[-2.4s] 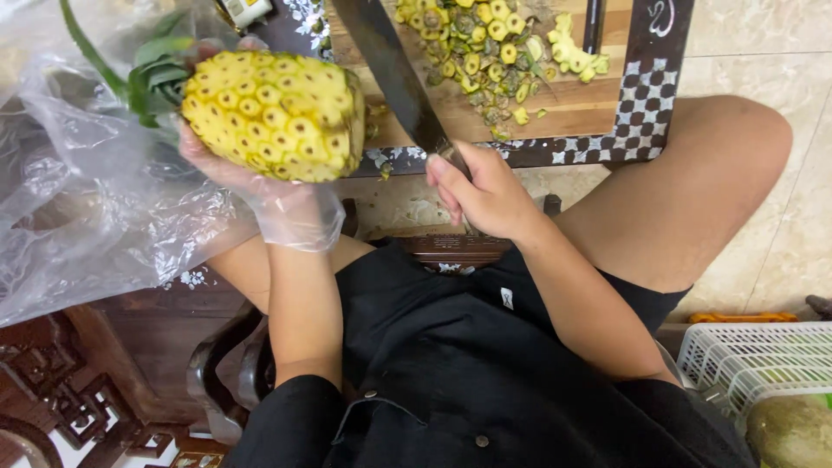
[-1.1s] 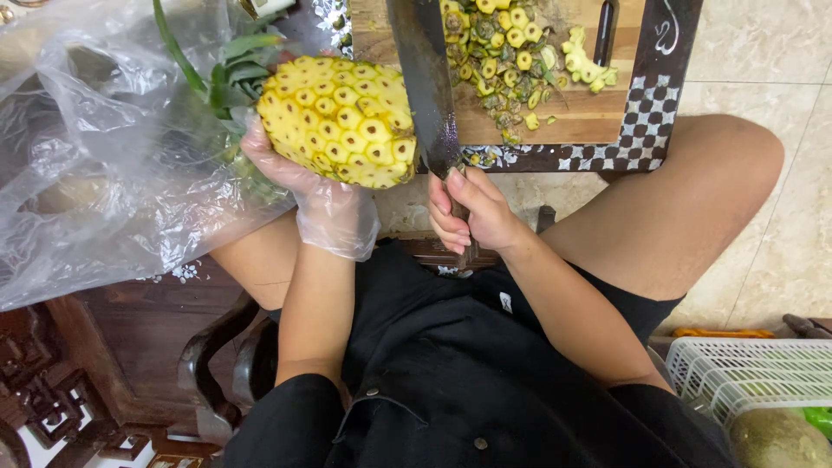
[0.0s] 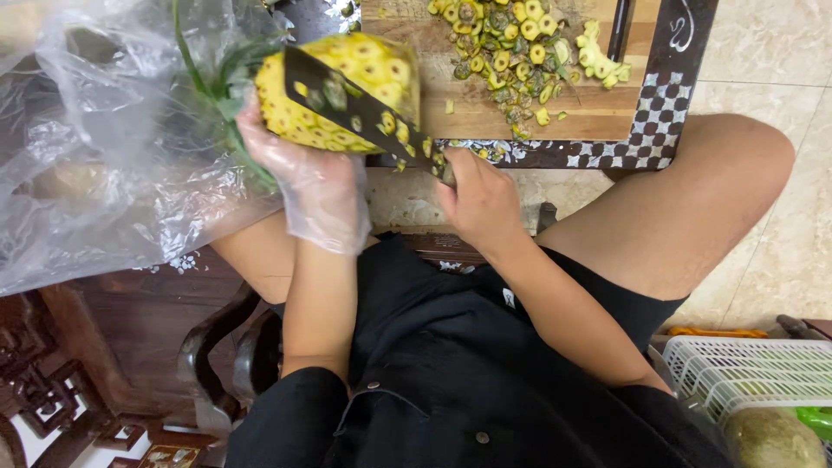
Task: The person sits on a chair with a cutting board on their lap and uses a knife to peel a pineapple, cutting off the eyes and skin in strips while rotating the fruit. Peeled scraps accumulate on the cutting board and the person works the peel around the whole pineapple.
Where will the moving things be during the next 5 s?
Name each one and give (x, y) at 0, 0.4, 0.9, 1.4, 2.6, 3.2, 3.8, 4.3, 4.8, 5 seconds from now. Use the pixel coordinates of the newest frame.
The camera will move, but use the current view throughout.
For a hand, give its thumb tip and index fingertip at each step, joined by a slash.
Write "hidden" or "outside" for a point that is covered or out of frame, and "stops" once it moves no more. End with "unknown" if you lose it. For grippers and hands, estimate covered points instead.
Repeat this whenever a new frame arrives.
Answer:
peeled pineapple with green crown: (333, 94) (322, 96) (322, 86) (333, 93) (331, 95) (302, 143) (336, 118) (334, 116) (323, 166) (305, 192)
large dark-bladed knife: (377, 122) (361, 120) (357, 120) (374, 110) (436, 72) (438, 94) (391, 95) (406, 78) (458, 77) (418, 100)
left hand: (244, 105)/(287, 65) (237, 108)/(266, 70) (238, 98)/(267, 60) (249, 103)/(279, 67) (248, 114)/(270, 76) (217, 158)/(238, 86) (266, 142)/(267, 79) (259, 140)/(256, 90) (233, 143)/(254, 100) (224, 152)/(236, 146)
right hand: (434, 181)/(446, 154) (432, 174)/(442, 149) (439, 171)/(447, 144) (444, 174)/(454, 144) (462, 142)/(475, 114) (453, 175)/(456, 181) (429, 175)/(444, 157) (438, 157)/(453, 142) (464, 144)/(470, 141) (437, 182)/(438, 184)

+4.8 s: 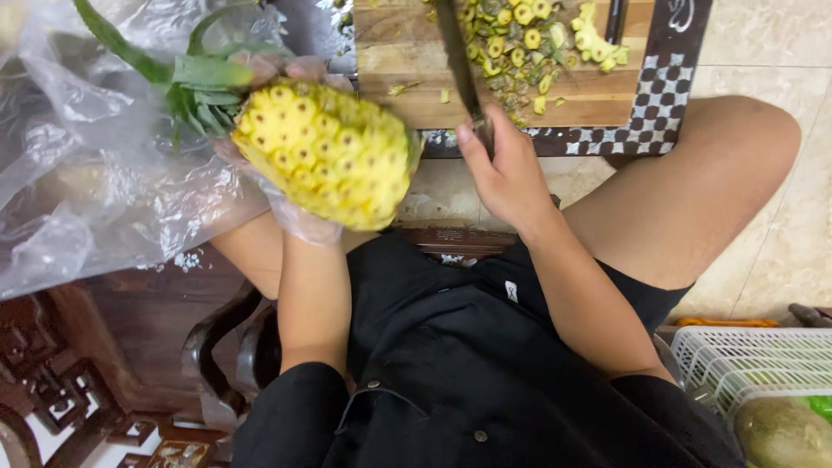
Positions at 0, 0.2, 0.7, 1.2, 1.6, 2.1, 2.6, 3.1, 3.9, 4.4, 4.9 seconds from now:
peeled pineapple with green crown: (320, 152) (302, 179) (303, 157) (340, 85) (355, 48) (352, 41) (318, 88) (303, 75) (288, 99) (303, 100) (320, 104)
large dark-bladed knife: (458, 58) (418, 84) (481, 68) (484, 55) (481, 48) (452, 48) (416, 66) (370, 92) (356, 69) (333, 112) (337, 82)
left hand: (227, 129)/(247, 84) (218, 139)/(231, 132) (171, 117)/(209, 115) (295, 118)/outside (317, 80)/outside (351, 8)/outside (245, 107)/(211, 49) (213, 74)/(232, 24) (183, 72)/(230, 41) (196, 92)/(232, 41) (220, 92)/(249, 57)
right hand: (465, 128)/(472, 125) (438, 168)/(439, 171) (471, 143)/(468, 170) (473, 116)/(478, 134) (471, 116)/(476, 137) (458, 125)/(472, 131) (434, 161)/(444, 161) (418, 158)/(433, 153) (431, 142)/(447, 123) (423, 173)/(435, 152) (423, 155)/(444, 140)

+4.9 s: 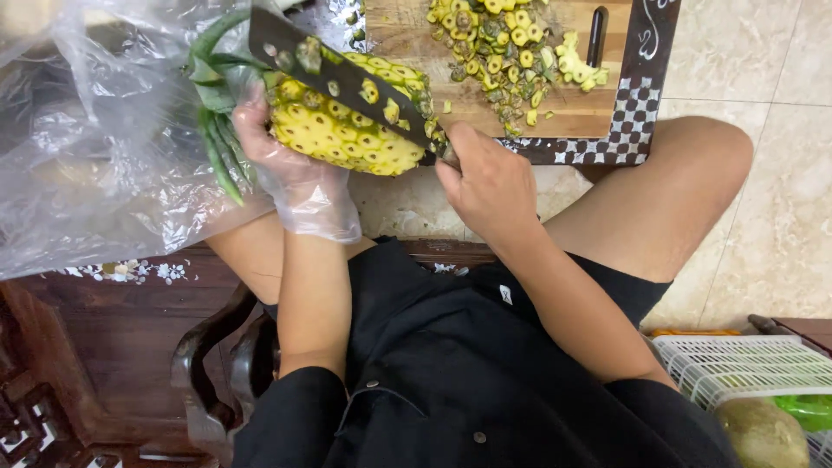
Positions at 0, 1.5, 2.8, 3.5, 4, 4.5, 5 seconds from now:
peeled pineapple with green crown: (342, 112) (328, 124) (325, 84) (329, 93) (345, 110) (334, 100) (357, 106)
large dark-bladed knife: (361, 91) (363, 137) (376, 84) (351, 96) (359, 86) (416, 87) (388, 109)
left hand: (250, 96)/(280, 65) (244, 109)/(255, 66) (238, 90)/(268, 47) (237, 97)/(264, 74) (253, 95)/(281, 66) (250, 84)/(276, 59) (266, 98)/(292, 86)
right hand: (437, 161)/(457, 146) (449, 189)/(462, 175) (439, 162)/(453, 164) (431, 153)/(447, 130) (435, 149)/(449, 131) (465, 136)/(477, 139) (453, 159)/(463, 143)

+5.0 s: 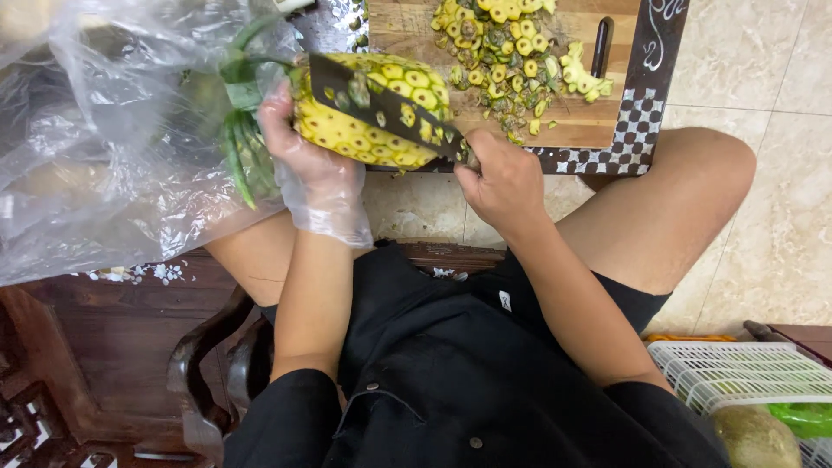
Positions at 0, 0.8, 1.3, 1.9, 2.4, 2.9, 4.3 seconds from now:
peeled pineapple with green crown: (365, 109) (369, 107) (350, 102) (374, 98) (413, 96) (423, 92) (349, 104)
large dark-bladed knife: (397, 113) (399, 88) (458, 75) (438, 88) (444, 99) (460, 85) (471, 82)
left hand: (273, 100)/(299, 88) (283, 96)/(308, 67) (265, 91)/(286, 65) (352, 92)/(297, 49) (433, 79)/(376, 31) (425, 80)/(383, 34) (243, 95)/(264, 33)
right hand: (460, 165)/(471, 149) (458, 151)/(474, 128) (480, 136)/(489, 128) (455, 177)/(460, 181) (446, 169)/(460, 155) (459, 137)/(475, 121) (477, 163)/(477, 167)

